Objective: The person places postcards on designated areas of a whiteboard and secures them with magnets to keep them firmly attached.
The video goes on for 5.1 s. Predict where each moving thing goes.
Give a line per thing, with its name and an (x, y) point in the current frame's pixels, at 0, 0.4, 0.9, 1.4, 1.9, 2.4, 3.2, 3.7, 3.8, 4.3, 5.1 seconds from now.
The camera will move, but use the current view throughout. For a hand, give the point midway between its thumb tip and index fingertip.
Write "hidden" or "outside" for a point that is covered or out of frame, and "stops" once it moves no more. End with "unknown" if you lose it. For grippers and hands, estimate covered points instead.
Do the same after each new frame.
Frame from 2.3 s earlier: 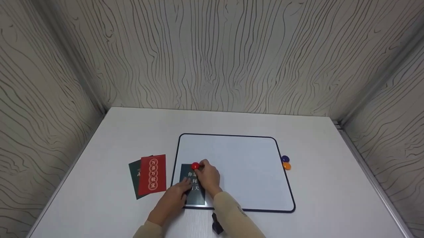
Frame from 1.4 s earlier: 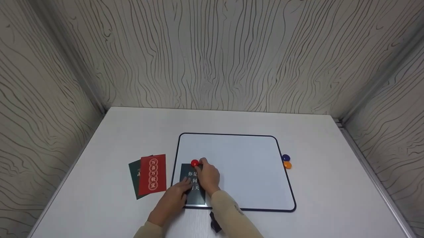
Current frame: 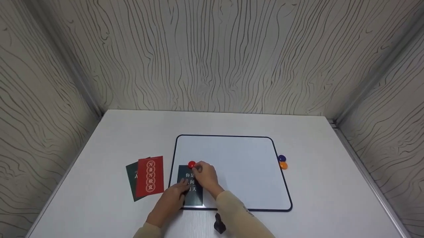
left hand: (193, 195) (194, 195) (195, 192) (191, 190) (186, 188) (183, 187) (175, 185) (170, 185) (169, 184) (162, 183) (153, 183)
right hand: (198, 173) (200, 176) (205, 183) (213, 187) (229, 186) (241, 184) (274, 187) (289, 192) (291, 192) stops

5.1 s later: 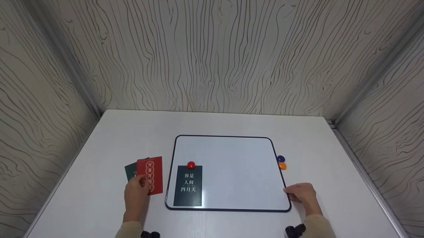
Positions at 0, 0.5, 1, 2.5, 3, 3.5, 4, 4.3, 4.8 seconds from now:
left hand: (152, 184) (148, 184) (146, 185) (146, 185) (144, 184) (140, 183) (140, 183) (142, 182) (147, 181)

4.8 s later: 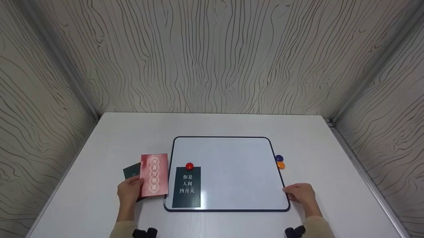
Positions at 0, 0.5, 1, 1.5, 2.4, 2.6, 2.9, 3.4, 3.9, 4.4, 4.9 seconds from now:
red postcard: (154, 175) (160, 176) (167, 176) (170, 177) (180, 179) (183, 179) (185, 178) (188, 178) (191, 180) (196, 181) (204, 182)
left hand: (146, 183) (152, 183) (160, 185) (163, 185) (174, 185) (176, 185) (178, 185) (181, 185) (185, 186) (190, 188) (198, 189)

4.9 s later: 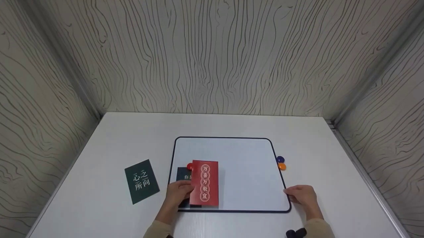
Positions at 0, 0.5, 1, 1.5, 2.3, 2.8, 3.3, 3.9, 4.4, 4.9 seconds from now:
red postcard: (205, 182) (211, 184) (213, 185) (218, 186) (221, 186) stops
left hand: (199, 189) (204, 190) (207, 191) (212, 193) (216, 192) stops

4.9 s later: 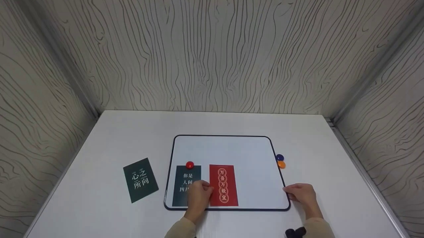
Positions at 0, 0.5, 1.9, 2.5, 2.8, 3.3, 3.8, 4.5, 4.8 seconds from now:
left hand: (217, 192) (218, 191) (226, 196) (229, 199) stops
right hand: (290, 194) (290, 194) (290, 194) (290, 194) (290, 194) (292, 193) (295, 189) (292, 181) (291, 177)

